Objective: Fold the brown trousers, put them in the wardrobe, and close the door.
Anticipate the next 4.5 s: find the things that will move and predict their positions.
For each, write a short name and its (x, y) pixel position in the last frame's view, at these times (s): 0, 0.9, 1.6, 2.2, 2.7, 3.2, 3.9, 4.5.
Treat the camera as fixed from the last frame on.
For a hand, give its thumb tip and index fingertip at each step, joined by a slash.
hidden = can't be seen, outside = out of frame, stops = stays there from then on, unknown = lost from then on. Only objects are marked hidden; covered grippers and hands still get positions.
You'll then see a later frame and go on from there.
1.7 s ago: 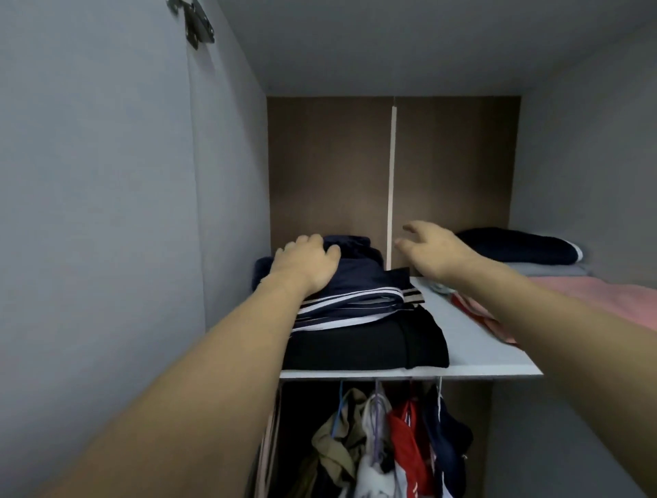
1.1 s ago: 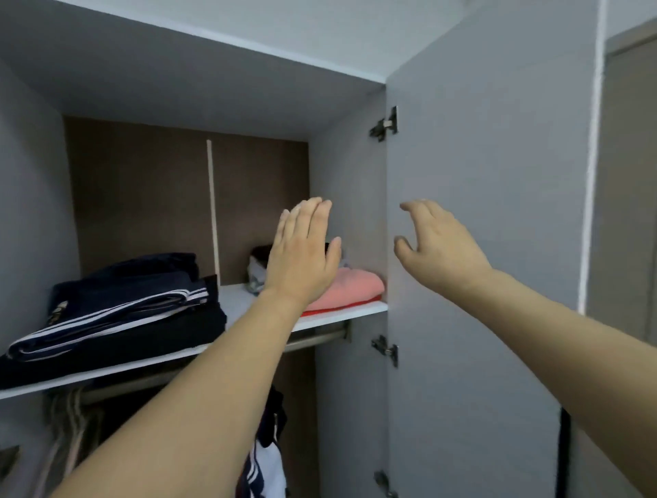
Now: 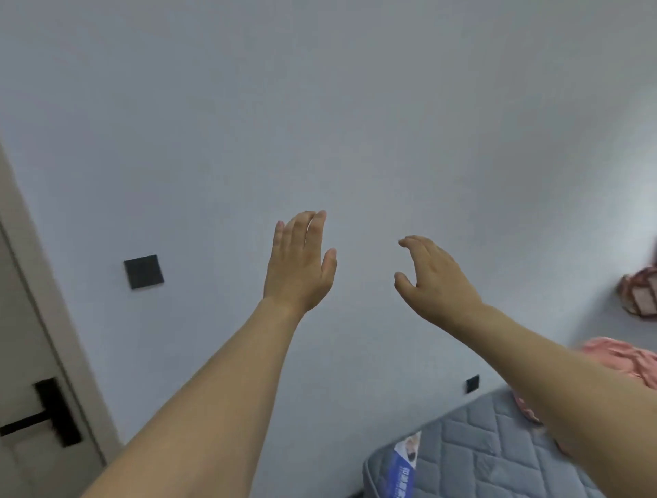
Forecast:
brown velvet trousers: (616, 365) (616, 365) (593, 395) (592, 399) (592, 441) outside outside outside
left hand: (328, 250)/(317, 214) (517, 357)/(518, 345) (542, 434)/(542, 419) (538, 425)/(538, 422) outside outside (521, 462)/(507, 463) (541, 421)/(518, 423)
right hand: (399, 271)/(403, 239) (573, 383)/(586, 381) (563, 449)/(578, 440) (572, 452)/(573, 445) outside outside outside outside

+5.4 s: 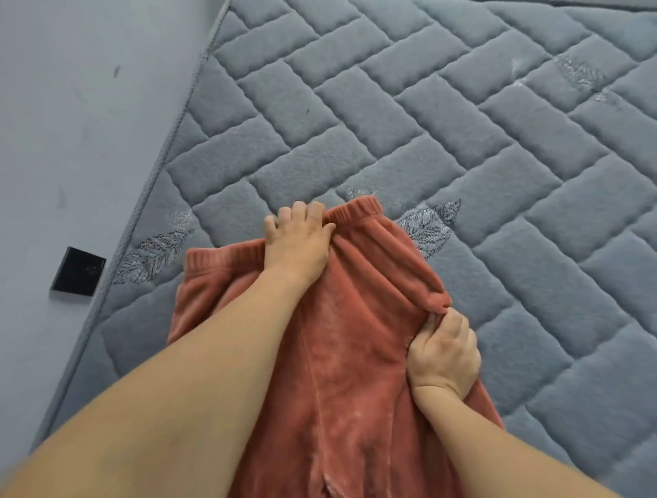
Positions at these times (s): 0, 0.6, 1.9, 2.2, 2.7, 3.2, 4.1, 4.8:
brown velvet trousers: (344, 411) (338, 442) outside outside outside outside outside outside
left hand: (332, 222)/(315, 212) (311, 420)/(291, 370) outside outside outside unknown
right hand: (433, 315)/(439, 319) (437, 315)/(449, 315) outside outside outside outside outside outside

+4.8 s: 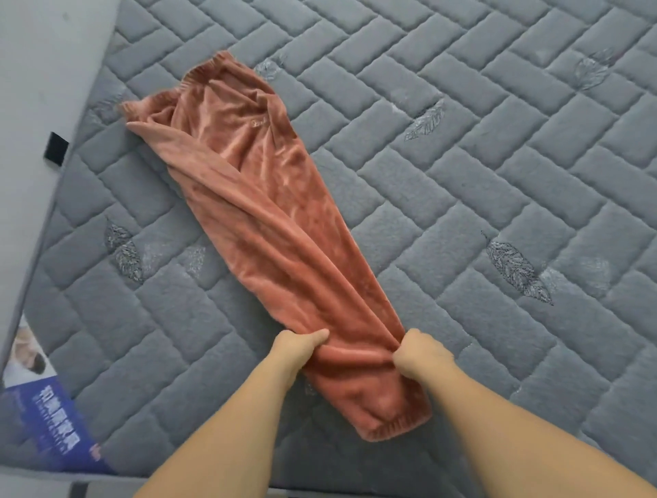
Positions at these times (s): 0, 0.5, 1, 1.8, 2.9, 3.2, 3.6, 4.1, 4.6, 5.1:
brown velvet trousers: (282, 241) (251, 189) (275, 179) (273, 171) (287, 226) (301, 250) (320, 243) (317, 246) (337, 245) (411, 298)
left hand: (328, 326)/(304, 337) (188, 155)/(163, 168) (277, 90)/(269, 87) (281, 121)/(271, 98) (297, 272)/(291, 268) (327, 314)/(310, 321) (396, 349)/(401, 350) (427, 450)/(409, 382) (429, 374)/(423, 365) (481, 389)/(491, 386)
right hand: (405, 350)/(409, 344) (245, 211)/(260, 207) (304, 166)/(315, 165) (312, 176)/(323, 166) (342, 304)/(353, 280) (397, 372)/(391, 369) (440, 336)/(436, 348) (439, 347)/(436, 354) (477, 351)/(477, 356) (519, 319)/(543, 335)

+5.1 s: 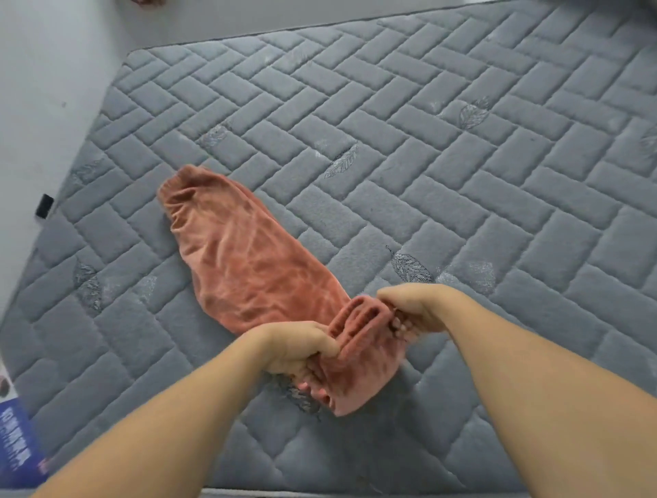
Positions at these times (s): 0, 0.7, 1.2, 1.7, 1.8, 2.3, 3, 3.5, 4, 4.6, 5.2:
brown velvet trousers: (282, 293) (209, 238) (219, 238) (212, 229) (214, 232) (232, 245) (226, 246) (233, 255) (234, 257) (237, 253) (230, 279)
left hand: (336, 362)/(352, 361) (163, 165)/(161, 166) (184, 188)/(182, 192) (187, 187)/(184, 191) (186, 188)/(181, 190) (215, 238)/(210, 252) (220, 289)/(227, 288) (220, 266)/(217, 278) (205, 245)/(207, 259) (241, 329)/(234, 293) (185, 277)/(184, 271)
right hand: (376, 306)/(386, 314) (189, 155)/(193, 160) (220, 199)/(230, 189) (221, 200)/(232, 190) (221, 199)/(232, 190) (230, 210)/(246, 191) (294, 257)/(302, 268) (288, 264)/(307, 274) (293, 266)/(311, 276) (293, 268)/(304, 278) (233, 220)/(267, 235)

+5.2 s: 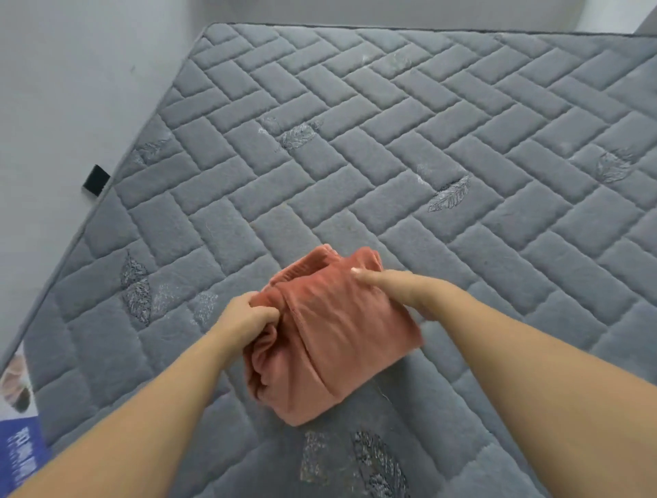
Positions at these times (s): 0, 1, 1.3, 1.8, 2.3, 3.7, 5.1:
brown velvet trousers: (328, 334) (393, 334) (643, 353) hidden hidden hidden hidden
left hand: (273, 320)/(273, 313) (340, 265)/(332, 288) outside/(650, 194) unknown
right hand: (350, 263)/(369, 278) (425, 266)/(424, 290) outside unknown

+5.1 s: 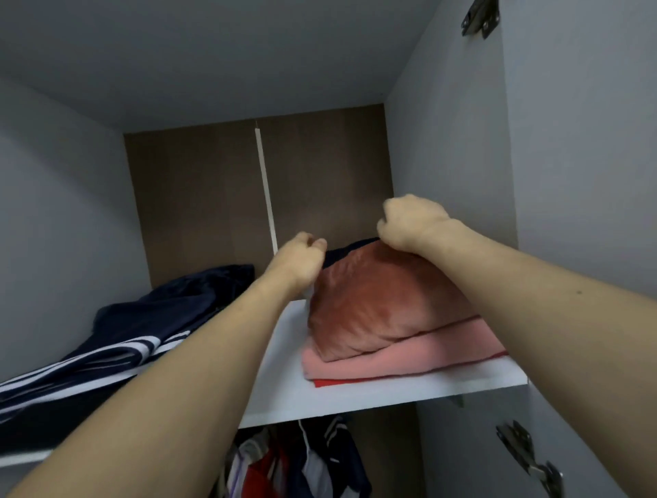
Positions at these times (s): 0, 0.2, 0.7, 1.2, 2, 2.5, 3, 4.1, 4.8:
white wardrobe door: outside outside outside outside hidden outside (15, 300) outside outside
white wardrobe door: (590, 216) (590, 216) (590, 216) (590, 216) (590, 216) (590, 216) (590, 216) (590, 216) (504, 256)
left hand: (321, 236)/(314, 237) (255, 231)/(242, 221) outside unknown
right hand: (383, 217)/(391, 215) (335, 209)/(343, 201) outside unknown

